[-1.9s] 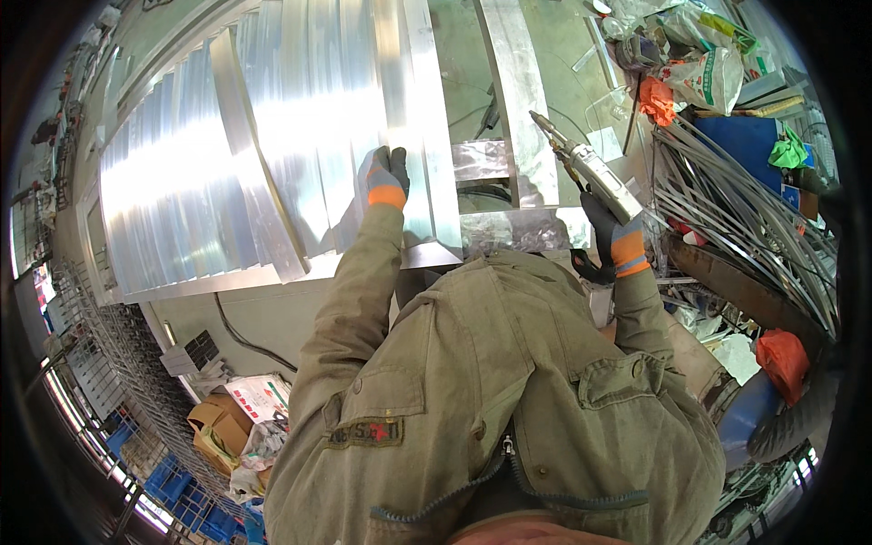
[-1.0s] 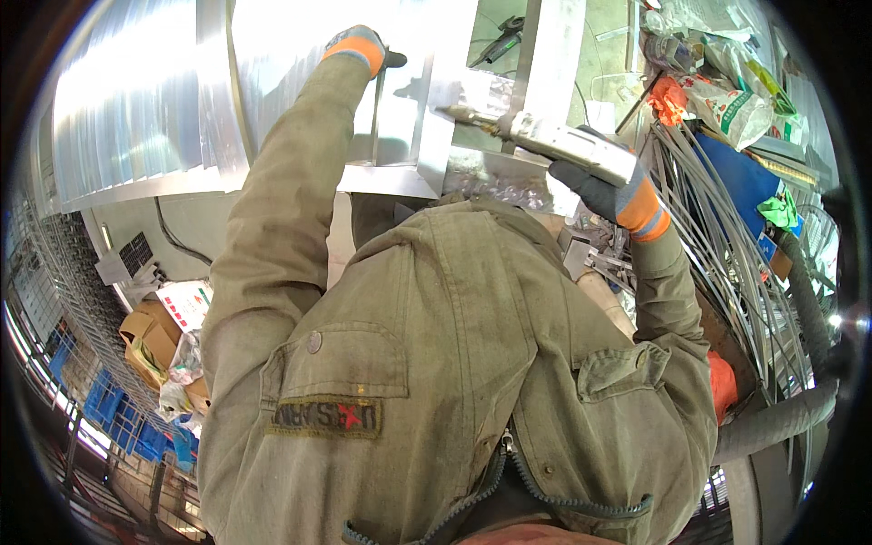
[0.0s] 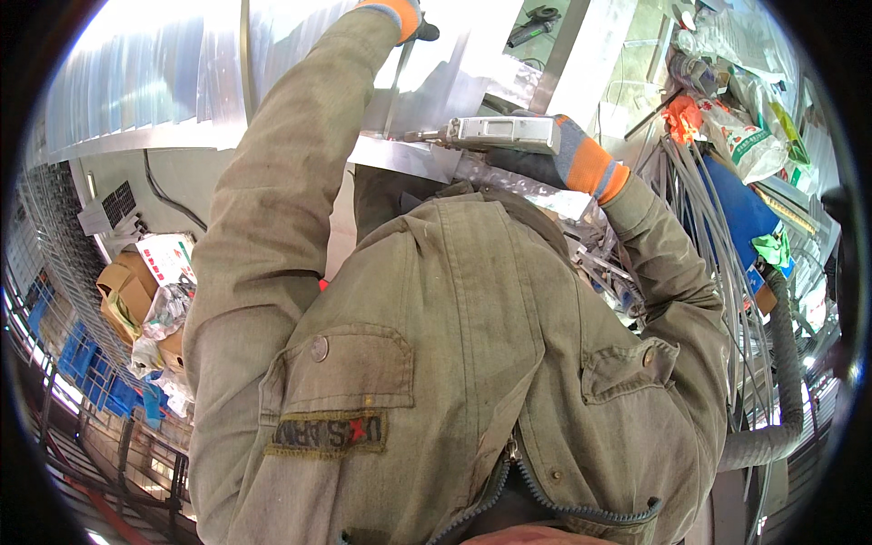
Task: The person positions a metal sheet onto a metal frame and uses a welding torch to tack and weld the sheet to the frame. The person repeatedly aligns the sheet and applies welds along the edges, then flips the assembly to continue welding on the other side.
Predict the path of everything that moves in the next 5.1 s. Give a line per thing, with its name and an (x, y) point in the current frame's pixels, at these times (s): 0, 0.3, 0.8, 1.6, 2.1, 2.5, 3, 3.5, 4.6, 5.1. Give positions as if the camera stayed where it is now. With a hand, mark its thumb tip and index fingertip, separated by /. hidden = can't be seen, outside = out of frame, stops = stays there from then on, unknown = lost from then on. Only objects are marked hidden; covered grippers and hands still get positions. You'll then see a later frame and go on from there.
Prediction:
handheld welding torch: (493, 132) (491, 132) (492, 125) (495, 124) (501, 123) (502, 121) (492, 116) (488, 110) (497, 245) (492, 235)
left hand: (429, 39)/(404, 24) (433, 34)/(406, 19) (435, 32)/(410, 17) (437, 35)/(412, 21) (439, 33)/(413, 19) (441, 32)/(416, 19) (445, 27)/(419, 15) (445, 25)/(420, 13) (314, 73)/(294, 62) (309, 71)/(295, 58)
right hand: (518, 148)/(494, 129) (516, 154)/(502, 133) (529, 142)/(520, 126) (543, 138)/(535, 121) (546, 135)/(538, 119) (549, 133)/(544, 120) (544, 129)/(533, 117) (535, 125)/(524, 104) (483, 272)/(491, 250) (478, 257)/(488, 235)

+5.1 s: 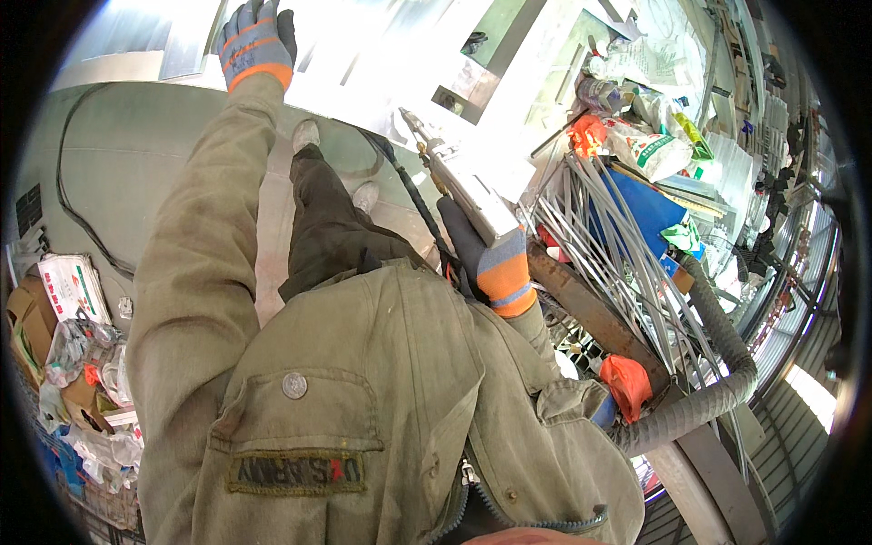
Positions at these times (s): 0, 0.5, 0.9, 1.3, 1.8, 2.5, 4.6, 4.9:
handheld welding torch: (463, 187) (459, 185) (456, 184) (457, 184) (459, 186) (462, 191) (470, 220) (468, 194)
right hand: (447, 211)/(457, 189) (442, 209)/(452, 188) (439, 208)/(453, 184) (442, 207)/(452, 184) (444, 215)/(451, 191) (447, 228)/(447, 198) (452, 242)/(461, 219) (448, 210)/(458, 187)

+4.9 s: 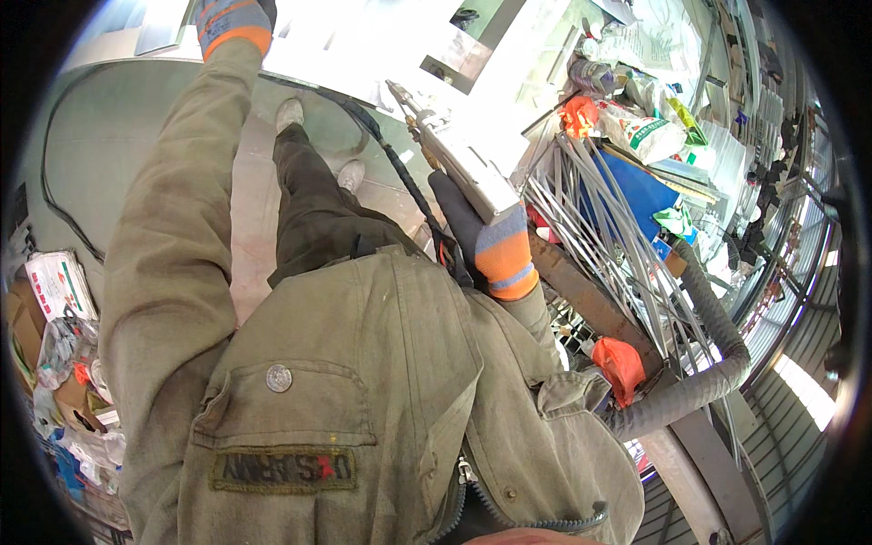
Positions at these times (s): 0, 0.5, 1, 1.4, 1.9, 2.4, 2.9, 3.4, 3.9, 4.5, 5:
handheld welding torch: (461, 163) (457, 150) (456, 148) (458, 149) (459, 158) (462, 167) (463, 176) (467, 188) (563, 140) (512, 18) (481, 29)
left hand: outside outside outside outside outside outside outside outside outside outside (205, 21)/(149, 13)
right hand: (439, 181)/(450, 156) (434, 173)/(443, 152) (436, 176)/(448, 152) (436, 177)/(451, 149) (439, 186)/(452, 157) (441, 193)/(453, 166) (445, 200)/(450, 178) (446, 212)/(451, 189) (532, 152)/(522, 156) (489, 33)/(502, 19) (460, 32)/(456, 31)

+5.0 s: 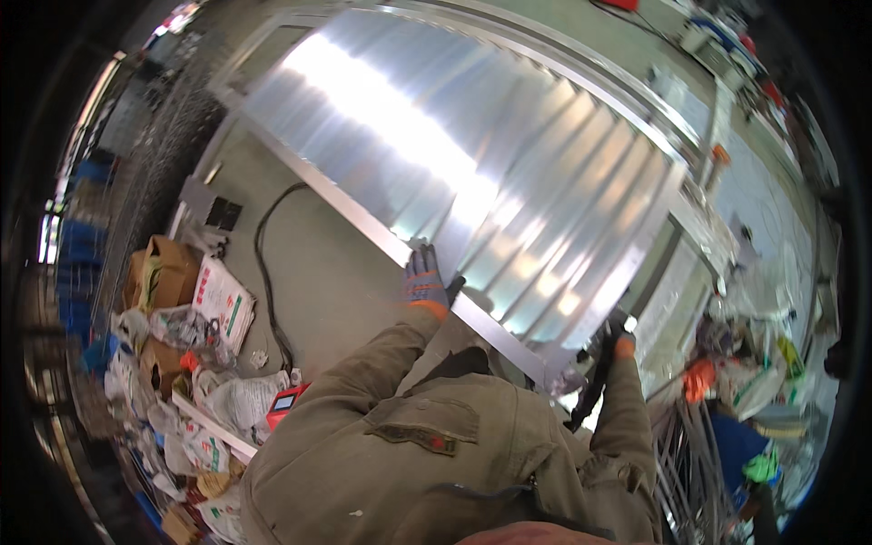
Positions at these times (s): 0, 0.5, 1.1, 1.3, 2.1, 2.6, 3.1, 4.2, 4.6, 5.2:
long aluminium bar: (482, 184) (493, 171) (389, 167) (314, 179) (209, 247) (192, 178) (211, 119) (231, 55) (239, 53) (247, 48)
left hand: (461, 279)/(429, 246) (462, 280)/(426, 252) (416, 315)/(384, 298) (373, 309)/(352, 297) (273, 321)/(266, 323) (238, 247)/(227, 254) (233, 186)/(223, 188) (226, 95)/(221, 90) (234, 88)/(231, 82) (236, 88)/(231, 84)
right hand: (606, 322)/(604, 319) (610, 324)/(615, 326) (620, 333)/(631, 336) (577, 339)/(594, 330) (329, 293)/(323, 275) (268, 216)/(272, 209) (253, 158)/(258, 151) (270, 137)/(276, 133) stops

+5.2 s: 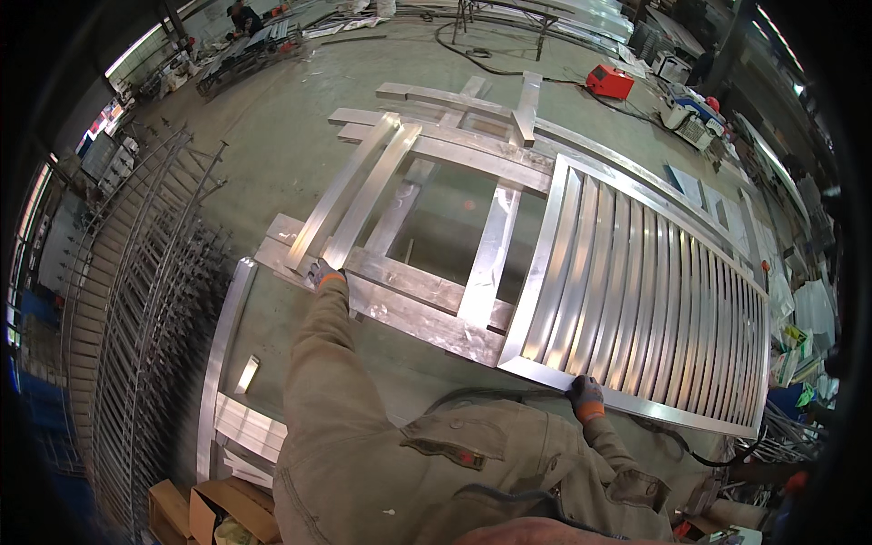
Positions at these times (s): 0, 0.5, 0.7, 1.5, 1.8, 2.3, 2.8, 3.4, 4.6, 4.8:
framed louvered metal panel: (664, 293) (664, 293) (664, 293) (664, 293) (664, 293) (679, 352) (678, 356) (656, 346) (642, 322) (721, 348)
left hand: (341, 269)/(320, 258) (340, 274)/(322, 264) (358, 284)/(340, 273) (485, 396)/(486, 368) (483, 406)/(480, 380) (486, 348)/(478, 346) (473, 340)/(473, 345) (449, 321)/(450, 325) (648, 431)/(634, 427) (680, 435)/(673, 424)
right hand: (567, 393)/(575, 386) (567, 392)/(575, 386) (565, 393)/(574, 385) (568, 419)/(577, 409) (551, 488)/(556, 487) (550, 517)/(551, 518) (557, 530)/(556, 531) (567, 524)/(565, 526) (753, 426)/(752, 428) (750, 412)/(749, 411)

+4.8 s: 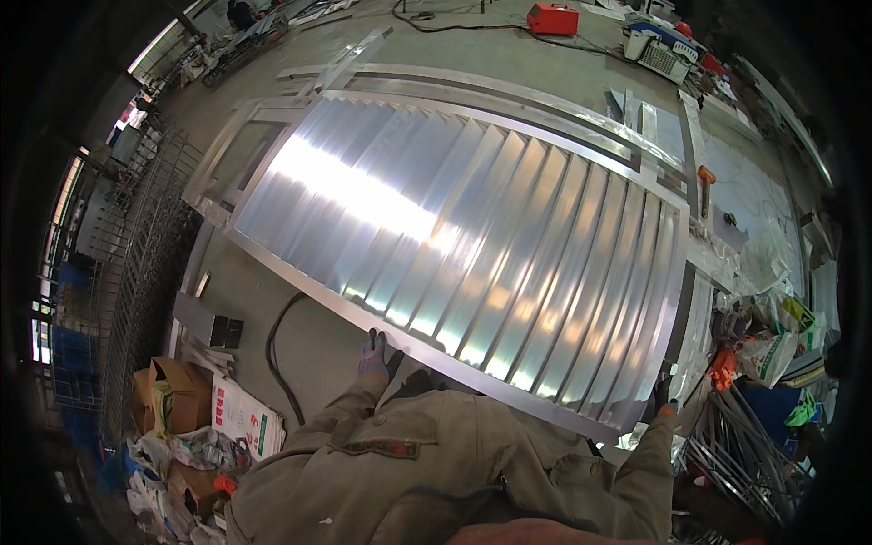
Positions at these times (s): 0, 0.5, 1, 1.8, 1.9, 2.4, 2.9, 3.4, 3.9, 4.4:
handheld welding torch: hidden hidden hidden (317, 318) (288, 304) (232, 275) (222, 272) (216, 247) (182, 257) (182, 248)
framed louvered metal panel: (470, 243) (470, 250) (450, 204) stops
left hand: (399, 355)/(381, 331) (412, 349)/(381, 328) (401, 373)/(379, 355) (304, 445)/(315, 453) (292, 446)/(303, 454) (235, 415)/(244, 423) (209, 306)/(213, 310) (222, 224)/(227, 224) (264, 170)/(273, 162) (290, 170)/(294, 156)
right hand: (667, 403)/(669, 402) (654, 394)/(663, 399) (662, 437)/(677, 428) (317, 357)/(322, 339) (287, 336)/(293, 318) (228, 296)/(237, 288) (216, 289)/(223, 291) (211, 254)/(216, 252) (177, 256)/(182, 259) (178, 244)/(183, 248)

